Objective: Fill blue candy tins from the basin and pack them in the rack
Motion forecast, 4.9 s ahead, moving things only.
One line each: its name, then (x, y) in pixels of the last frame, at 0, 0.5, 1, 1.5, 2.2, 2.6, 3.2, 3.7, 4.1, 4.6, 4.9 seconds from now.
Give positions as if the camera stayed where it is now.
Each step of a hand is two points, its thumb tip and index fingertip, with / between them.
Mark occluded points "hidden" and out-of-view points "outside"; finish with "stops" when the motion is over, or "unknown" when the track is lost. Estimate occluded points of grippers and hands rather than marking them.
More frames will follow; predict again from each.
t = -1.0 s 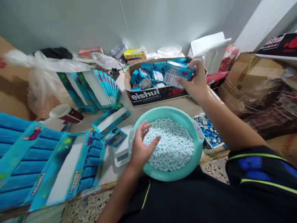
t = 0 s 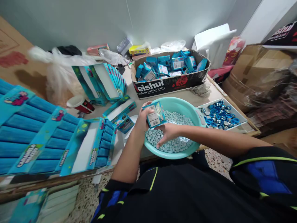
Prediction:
blue candy tin: (155, 114) (152, 119) (156, 114) (157, 114) (163, 115) (164, 114) (161, 112) (163, 114) (159, 111) (157, 108) (158, 106)
handful of pale blue candies: hidden hidden hidden (172, 125) (172, 109) (172, 107) (175, 113) (174, 113) hidden hidden hidden
left hand: (153, 110)/(151, 102) (160, 110)/(155, 104) (166, 120)/(157, 106) (163, 120)/(162, 112) (169, 123)/(170, 114) (171, 122)/(170, 112) (172, 122)/(165, 113) (172, 123)/(169, 114) (166, 118)/(164, 109) (164, 116)/(160, 108) (164, 114)/(159, 106)
right hand: (158, 147)/(152, 130) (165, 147)/(161, 139) (172, 157)/(165, 141) (168, 131)/(166, 128) (171, 103)/(174, 101) (174, 101)/(174, 104) (165, 113)/(168, 118) (166, 113)/(165, 113) (163, 118)/(160, 108) (166, 113)/(161, 108) (168, 112)/(160, 103)

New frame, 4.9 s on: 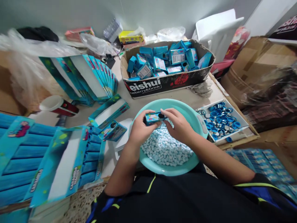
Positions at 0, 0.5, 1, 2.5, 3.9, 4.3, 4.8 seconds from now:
blue candy tin: (155, 118) (151, 115) (148, 115) (163, 126) (158, 122) (158, 121) (161, 122)
left hand: (162, 122)/(155, 112) (159, 120)/(151, 110) (156, 118)/(147, 109) (168, 132)/(166, 122) (165, 125)/(163, 122) (166, 126)/(158, 120) (165, 127)/(158, 122)
right hand: (166, 120)/(157, 110) (169, 119)/(158, 107) (158, 154)/(160, 136) (172, 112)/(173, 116) (166, 117)/(166, 119) (165, 120)/(161, 120) (168, 119)/(163, 119)

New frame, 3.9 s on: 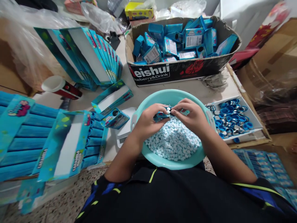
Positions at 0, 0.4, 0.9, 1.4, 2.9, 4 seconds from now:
blue candy tin: (163, 114) (163, 113) (166, 114) (167, 112) (178, 109) (178, 109)
left hand: (170, 119)/(168, 115) (170, 119)/(163, 112) (170, 121)/(162, 114) (167, 120)/(156, 117) (163, 141)/(165, 141) (165, 135)/(169, 135)
right hand: (172, 110)/(171, 112) (171, 113)/(167, 113) (174, 113)/(169, 112) (168, 126)/(169, 103) (171, 132)/(166, 124) (171, 134)/(167, 129)

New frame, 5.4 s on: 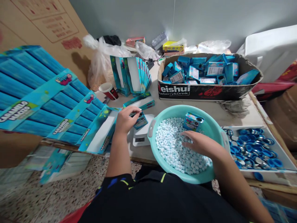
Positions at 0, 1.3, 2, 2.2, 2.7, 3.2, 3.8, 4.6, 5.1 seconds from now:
blue candy tin: (140, 120) (140, 120) (139, 119) (144, 115) (155, 120) (143, 118) (142, 124) stops
left hand: (140, 112)/(140, 113) (140, 113)/(140, 113) (138, 122)/(134, 115) (147, 120)/(145, 110) (151, 124)/(162, 116) (141, 118)/(139, 110) (138, 138)/(132, 131) (130, 143)/(132, 140) (125, 150)/(124, 145)
right hand: (183, 143)/(180, 136) (183, 143)/(180, 136) (183, 143)/(181, 136) (183, 142)/(181, 136) (183, 142)/(180, 136) (183, 142)/(180, 136) (184, 143)/(182, 137) (183, 143)/(182, 139) (181, 145)/(182, 149)

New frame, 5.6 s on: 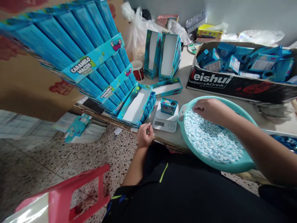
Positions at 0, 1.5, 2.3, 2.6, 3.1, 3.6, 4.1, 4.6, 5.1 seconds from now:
blue candy tin: (169, 107) (169, 107) (144, 82) (142, 83) (143, 82) (143, 83) (135, 83) (139, 85) (143, 81)
left hand: (151, 127)/(149, 123) (152, 129)/(151, 126) (139, 119)/(138, 122) (133, 111)/(131, 113) (144, 97)/(140, 93) (139, 106)/(133, 96) (137, 123)/(128, 111) (133, 122)/(127, 110) (138, 121)/(134, 111)

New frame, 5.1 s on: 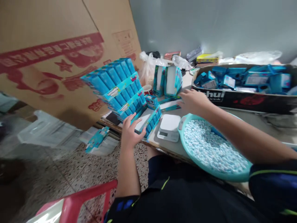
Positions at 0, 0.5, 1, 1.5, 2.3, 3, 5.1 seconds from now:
blue candy tin: (217, 133) (228, 116) (192, 108) (209, 114) (212, 121) (210, 115) hidden
handful of pale blue candies: hidden hidden hidden (208, 143) (221, 116) hidden hidden
left hand: (146, 128)/(143, 120) (203, 125)/(194, 105) (195, 115)/(187, 107) (208, 124)/(204, 115) (210, 131)/(212, 123) (208, 125)/(206, 116) unknown
right hand: (178, 103)/(180, 99) (219, 121)/(213, 105) (200, 125)/(203, 116) (204, 146)/(205, 145) (224, 107)/(221, 110) (211, 116)/(208, 116) (192, 136)/(192, 134)

